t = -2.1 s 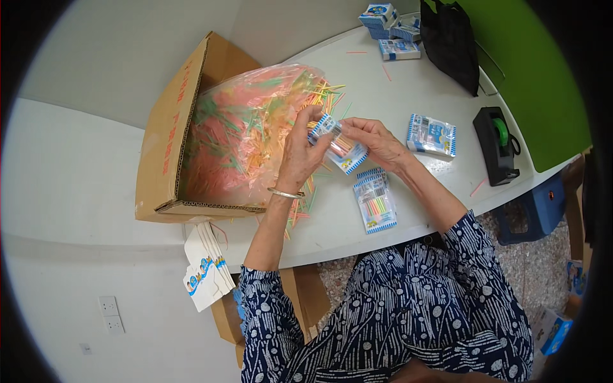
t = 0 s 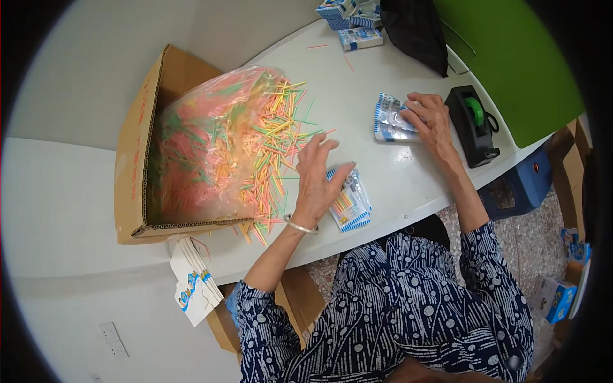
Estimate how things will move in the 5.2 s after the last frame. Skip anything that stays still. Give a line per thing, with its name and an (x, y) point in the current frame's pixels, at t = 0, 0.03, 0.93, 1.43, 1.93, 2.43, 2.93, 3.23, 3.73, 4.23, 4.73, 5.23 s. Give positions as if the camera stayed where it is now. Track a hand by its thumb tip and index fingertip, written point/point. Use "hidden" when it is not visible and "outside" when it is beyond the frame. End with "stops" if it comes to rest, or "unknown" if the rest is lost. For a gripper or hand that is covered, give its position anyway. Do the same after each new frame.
blue and white plastic packet: (398, 118) (398, 117) (359, 157) (373, 121) (377, 123) (370, 129) (310, 105) (288, 108) (284, 112) (296, 134) (308, 138) (314, 146)
bunch of colorful sticks: hidden hidden hidden hidden hidden (293, 124) (248, 118) (263, 130) (268, 129) (242, 119) (260, 119) (263, 132)
left hand: (352, 169)/(337, 143) (354, 163)/(338, 137) (338, 149)/(338, 141) (286, 172)/(305, 134) (294, 136)/(301, 122) (295, 128)/(296, 123) (249, 110)/(253, 110) (263, 116)/(264, 114) (266, 115)/(271, 111) (226, 108)/(241, 106) (249, 106)/(273, 104) (249, 121)/(275, 117)
right hand: (408, 115)/(409, 107) (407, 115)/(408, 105) (365, 147)/(372, 146) (386, 117)/(390, 123) (389, 120)/(390, 125) (381, 125)/(382, 131) (314, 108)/(308, 111) (287, 111)/(280, 112) (288, 110)/(283, 113) (306, 127)/(307, 134) (316, 136)/(314, 142) (321, 142)/(318, 146)

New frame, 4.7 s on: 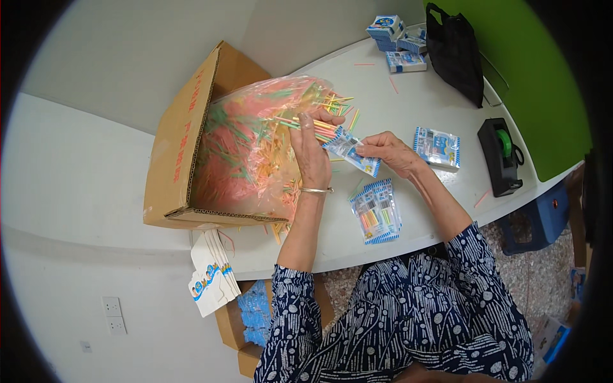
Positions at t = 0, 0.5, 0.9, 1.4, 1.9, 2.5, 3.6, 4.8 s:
blue and white plastic packet: (352, 151) (358, 160) (359, 166) (363, 162) (355, 156) (345, 154) (348, 167) (376, 211)
blue and white plastic packet: (437, 147) (437, 147) (437, 147) (437, 147) (437, 147) (437, 147) (437, 147) (415, 145)
bunch of colorful sticks: (310, 127) (313, 140) (321, 137) (324, 142) (353, 155) (345, 158) (346, 171) (372, 216)
left hand: (302, 114)/(324, 116) (301, 128)/(325, 129) (317, 122)/(340, 128) (320, 131)/(336, 129) (324, 135)/(328, 126) (336, 142)/(333, 132) (320, 128)/(314, 119) (396, 152)/(387, 137)
right hand: (358, 151)/(355, 157) (362, 158)/(358, 161) (365, 164)/(359, 164) (368, 161)/(360, 162) (361, 154)/(358, 160) (347, 151)/(342, 153) (349, 170)/(353, 174) (428, 146)/(429, 133)

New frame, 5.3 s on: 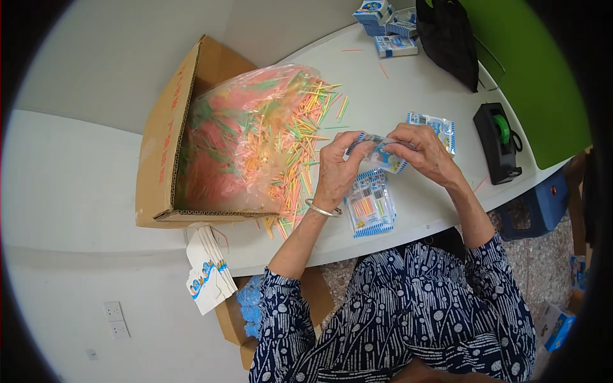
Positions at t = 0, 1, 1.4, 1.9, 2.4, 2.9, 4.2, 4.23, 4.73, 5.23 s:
blue and white plastic packet: (377, 152) (376, 134) (373, 135) (373, 134) (375, 133) (374, 119) (315, 103) (316, 104) (337, 142) (341, 146)
bunch of colorful sticks: hidden hidden hidden hidden hidden (298, 99) (298, 124) (299, 123) (278, 117) (294, 121)
left hand: (369, 146)/(369, 140) (281, 100)/(280, 89) (301, 107)/(297, 99) (294, 109)/(284, 107) (297, 108)/(289, 109) (295, 112)/(289, 109) (309, 127)/(317, 126) (307, 126)/(315, 125) (278, 108)/(296, 108) (296, 113)/(319, 109)
right hand: (388, 152)/(394, 147) (388, 133)/(398, 141) (384, 133)/(392, 140) (384, 135)/(388, 137) (387, 133)/(397, 139) (385, 119)/(384, 130) (322, 102)/(318, 109) (324, 104)/(320, 110) (344, 138)/(344, 145) (348, 145)/(349, 156)

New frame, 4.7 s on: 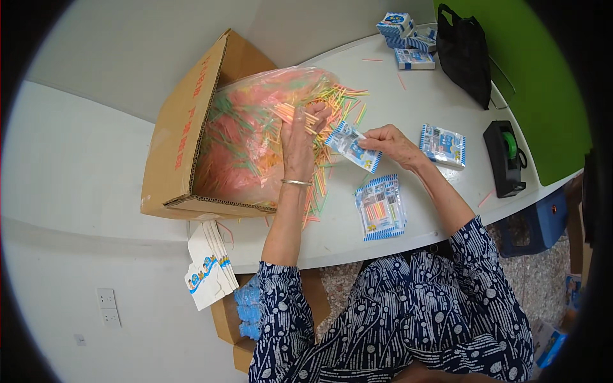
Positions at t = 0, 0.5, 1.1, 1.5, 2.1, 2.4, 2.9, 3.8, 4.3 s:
blue and white plastic packet: (353, 146) (357, 151) (363, 155) (359, 151) (365, 149) (366, 151) (379, 207) stops
bunch of colorful sticks: (299, 117) (316, 122) (329, 129) (362, 154) (369, 152) (368, 158) (380, 210) stops
left hand: (300, 108)/(317, 110) (320, 114)/(340, 113) (342, 129)/(357, 126) (348, 134)/(346, 122) (361, 140)/(359, 125) (363, 144)/(361, 124) (365, 188)/(361, 171) (359, 141)/(354, 133) (346, 119)/(340, 117)
right hand: (361, 143)/(360, 150) (364, 150)/(364, 161) (368, 152)/(373, 164) (368, 149)/(364, 155) (367, 153)/(365, 157) (369, 156)/(366, 159) (431, 133)/(438, 123) (442, 128)/(451, 129) (435, 129)/(438, 137)

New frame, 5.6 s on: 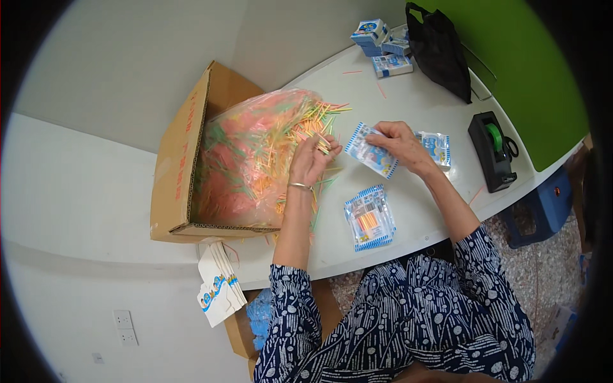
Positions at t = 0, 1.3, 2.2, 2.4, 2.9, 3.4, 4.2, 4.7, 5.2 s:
blue and white plastic packet: (372, 149) (356, 149) (352, 155) (352, 158) (352, 169) (354, 169) (359, 174) (359, 168) (357, 161)
bunch of colorful sticks: (322, 143) (319, 145) (319, 152) (320, 154) (308, 146) (318, 150) (329, 153) (333, 151) (359, 165)
left hand: (316, 134)/(322, 136) (331, 145)/(331, 145) (329, 150)/(324, 145) (330, 152)/(325, 149) (305, 135)/(323, 137) (317, 143)/(330, 139) (325, 139)/(340, 139) (337, 146)/(345, 141) (351, 159)/(343, 141)
right hand: (370, 137)/(372, 144) (351, 139)/(359, 144) (351, 150)/(356, 151) (352, 148)/(359, 150) (354, 162)/(357, 168) (356, 165)/(352, 165) (360, 168)/(357, 171) (359, 162)/(355, 162) (360, 153)/(356, 156)

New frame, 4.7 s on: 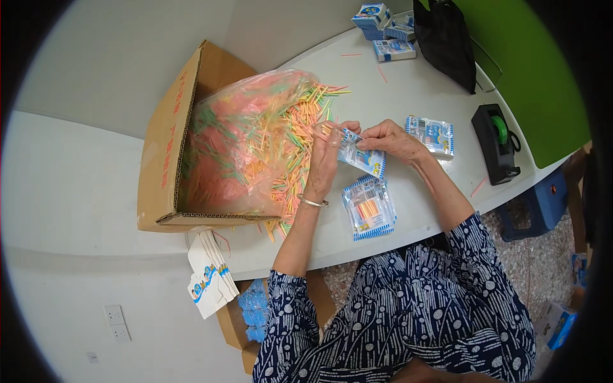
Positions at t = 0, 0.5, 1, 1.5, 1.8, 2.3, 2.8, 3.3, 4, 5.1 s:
blue and white plastic packet: (361, 153) (358, 146) (362, 129) (362, 130) (358, 135) (355, 145) (355, 145) (355, 147) (360, 141) (347, 147)
bunch of colorful sticks: (332, 135) (358, 151) (362, 136) (362, 137) (360, 141) (357, 151) (357, 153) (359, 157) (361, 150) (350, 155)
few green and yellow sticks: hidden hidden hidden hidden (324, 144) (324, 111) (339, 125) (348, 143) (355, 146) (346, 153)
left hand: (337, 129)/(345, 125) (350, 144)/(342, 125) (331, 148)/(329, 132) (323, 165)/(327, 160) (315, 157)/(318, 145) (325, 110)/(308, 87) (334, 121)/(335, 117) (332, 129)/(334, 128) (343, 140)/(342, 118) (348, 143)/(340, 127)
right hand: (359, 147)/(355, 147) (360, 138)/(355, 141) (363, 135)/(360, 137) (364, 133)/(360, 136) (361, 140)/(361, 145) (358, 146)/(358, 152) (358, 151)/(353, 153) (358, 148)/(350, 150) (360, 140)/(351, 142) (356, 157)/(351, 154)

